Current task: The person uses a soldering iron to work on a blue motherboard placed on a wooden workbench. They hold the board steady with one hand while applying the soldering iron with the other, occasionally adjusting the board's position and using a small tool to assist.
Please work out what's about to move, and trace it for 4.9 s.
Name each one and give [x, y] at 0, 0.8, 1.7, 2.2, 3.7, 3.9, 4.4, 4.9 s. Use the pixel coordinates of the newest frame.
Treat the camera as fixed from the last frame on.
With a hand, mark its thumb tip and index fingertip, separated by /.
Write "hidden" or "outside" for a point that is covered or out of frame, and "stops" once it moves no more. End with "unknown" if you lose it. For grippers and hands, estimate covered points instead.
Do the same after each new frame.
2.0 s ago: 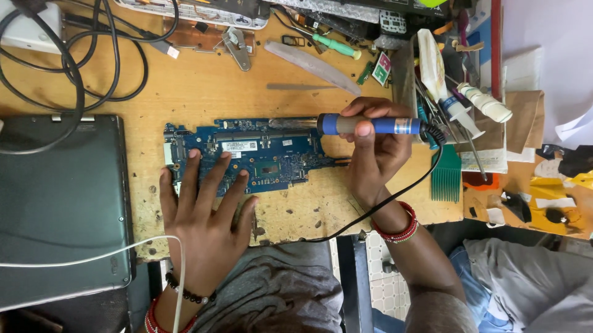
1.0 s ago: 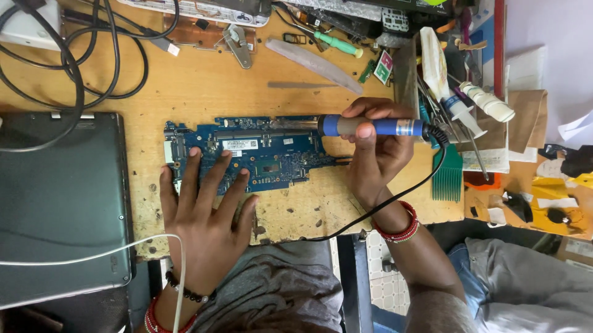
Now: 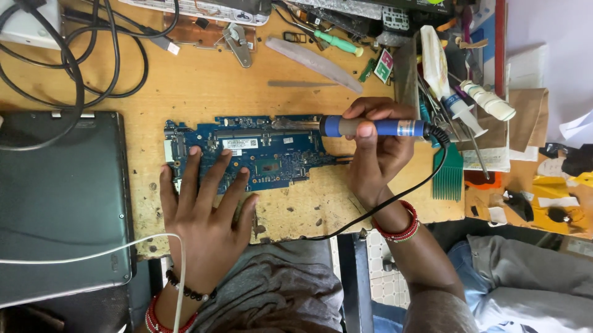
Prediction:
blue soldering iron: [349, 127] [349, 123] [349, 121] [349, 121] [342, 142] [340, 144] [336, 149] [332, 154]
right hand: [367, 123]/[375, 119] [368, 122]/[374, 116] [368, 121]/[374, 114] [367, 118]/[374, 114] [353, 142]/[361, 139] [351, 144]/[360, 141] [346, 151]/[357, 147] [343, 159]/[352, 151]

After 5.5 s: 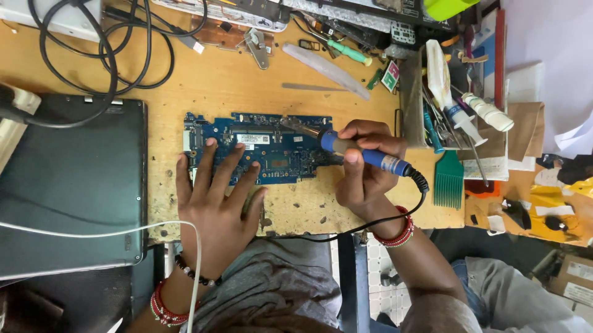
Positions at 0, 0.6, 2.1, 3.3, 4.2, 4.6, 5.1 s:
blue soldering iron: [343, 146] [363, 143] [411, 120] [406, 107] [399, 109] [398, 112] [396, 117]
left hand: [266, 188]/[259, 169] [269, 191]/[262, 170] [253, 190]/[241, 166] [242, 192]/[219, 171] [248, 187]/[229, 164] stops
right hand: [354, 151]/[363, 146] [376, 161]/[388, 151] [403, 126]/[420, 134] [421, 104]/[424, 101] [421, 102]/[421, 99] [418, 104]/[420, 104] [416, 110]/[420, 109]

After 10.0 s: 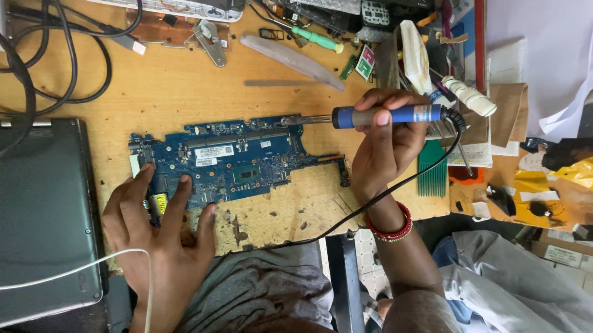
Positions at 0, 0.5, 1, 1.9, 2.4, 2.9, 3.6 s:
blue soldering iron: [362, 117] [364, 116] [363, 116] [357, 127] [352, 134] [377, 120] [385, 112]
right hand: [385, 112]/[390, 107] [388, 109]/[390, 106] [385, 108]/[389, 106] [376, 124]/[384, 121] [368, 132]/[380, 128] [404, 126]/[410, 118] [396, 123]/[415, 121]

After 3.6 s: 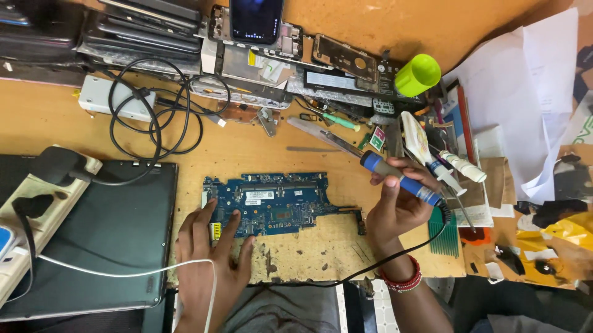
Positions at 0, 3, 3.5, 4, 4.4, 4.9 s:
blue soldering iron: [385, 170] [417, 224] [405, 186] [399, 118] [383, 145] [339, 148]
right hand: [393, 177]/[408, 177] [403, 254]/[400, 242] [393, 209]/[394, 203] [426, 145]/[420, 133] [392, 153]/[395, 144] [352, 153]/[351, 148]

